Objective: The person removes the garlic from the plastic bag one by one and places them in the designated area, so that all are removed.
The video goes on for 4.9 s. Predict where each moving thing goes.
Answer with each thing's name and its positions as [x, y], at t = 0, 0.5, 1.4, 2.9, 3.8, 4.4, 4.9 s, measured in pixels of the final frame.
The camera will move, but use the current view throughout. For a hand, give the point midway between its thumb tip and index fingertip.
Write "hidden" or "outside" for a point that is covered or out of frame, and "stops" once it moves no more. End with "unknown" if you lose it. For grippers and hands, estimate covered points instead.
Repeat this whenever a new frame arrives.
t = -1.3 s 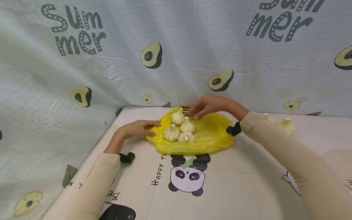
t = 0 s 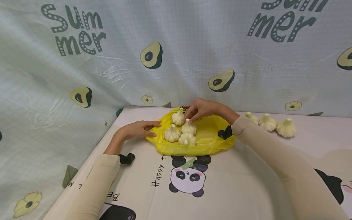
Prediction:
white garlic bulb: [189, 128] [191, 130] [195, 127] [242, 130] [247, 135] [252, 137] [252, 137]
right hand: [184, 122] [187, 127] [190, 121] [238, 123] [244, 128] [249, 129] [251, 130]

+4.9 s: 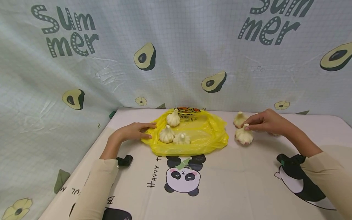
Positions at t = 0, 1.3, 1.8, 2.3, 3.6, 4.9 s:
right hand: [242, 129] [241, 128] [241, 127] [238, 124] [208, 124] [179, 135]

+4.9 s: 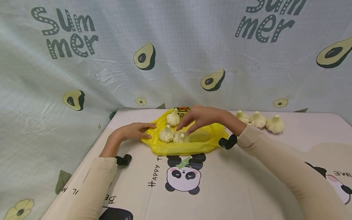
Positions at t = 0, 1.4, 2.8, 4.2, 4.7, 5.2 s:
white garlic bulb: [181, 138] [187, 138] [213, 133] [245, 139] [253, 142] [262, 144]
right hand: [180, 133] [179, 138] [208, 127] [241, 133] [249, 137] [258, 138]

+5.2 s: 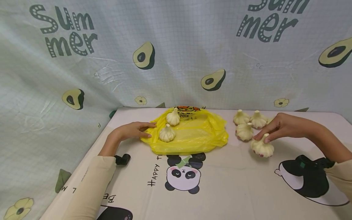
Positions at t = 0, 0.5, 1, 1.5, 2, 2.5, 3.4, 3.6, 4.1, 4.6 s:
white garlic bulb: [262, 147] [269, 143] [269, 137] [268, 135] [270, 136] [267, 137] [265, 135] [263, 135] stops
right hand: [259, 141] [265, 138] [266, 132] [264, 130] [264, 130] [264, 130] [265, 128] [264, 128] [261, 126] [246, 121]

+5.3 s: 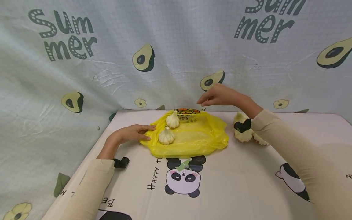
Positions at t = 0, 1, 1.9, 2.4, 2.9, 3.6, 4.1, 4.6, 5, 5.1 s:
white garlic bulb: [173, 120] [173, 121] [178, 125] [180, 128] [182, 129] [185, 131] [197, 134] [214, 139] [226, 142] [227, 142]
right hand: [198, 105] [172, 114] [175, 119] [173, 124] [174, 125] [178, 127] [190, 129] [208, 134] [222, 136] [223, 136]

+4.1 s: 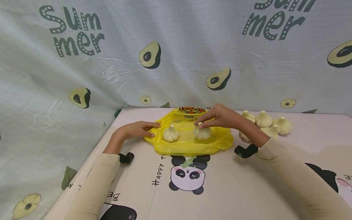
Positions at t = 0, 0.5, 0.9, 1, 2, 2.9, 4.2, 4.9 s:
white garlic bulb: [202, 132] [219, 137] [232, 140] [233, 140] [258, 141] [278, 142] [296, 144] [293, 140]
right hand: [196, 127] [214, 132] [228, 134] [229, 134] [254, 134] [277, 134] [293, 133] [291, 131]

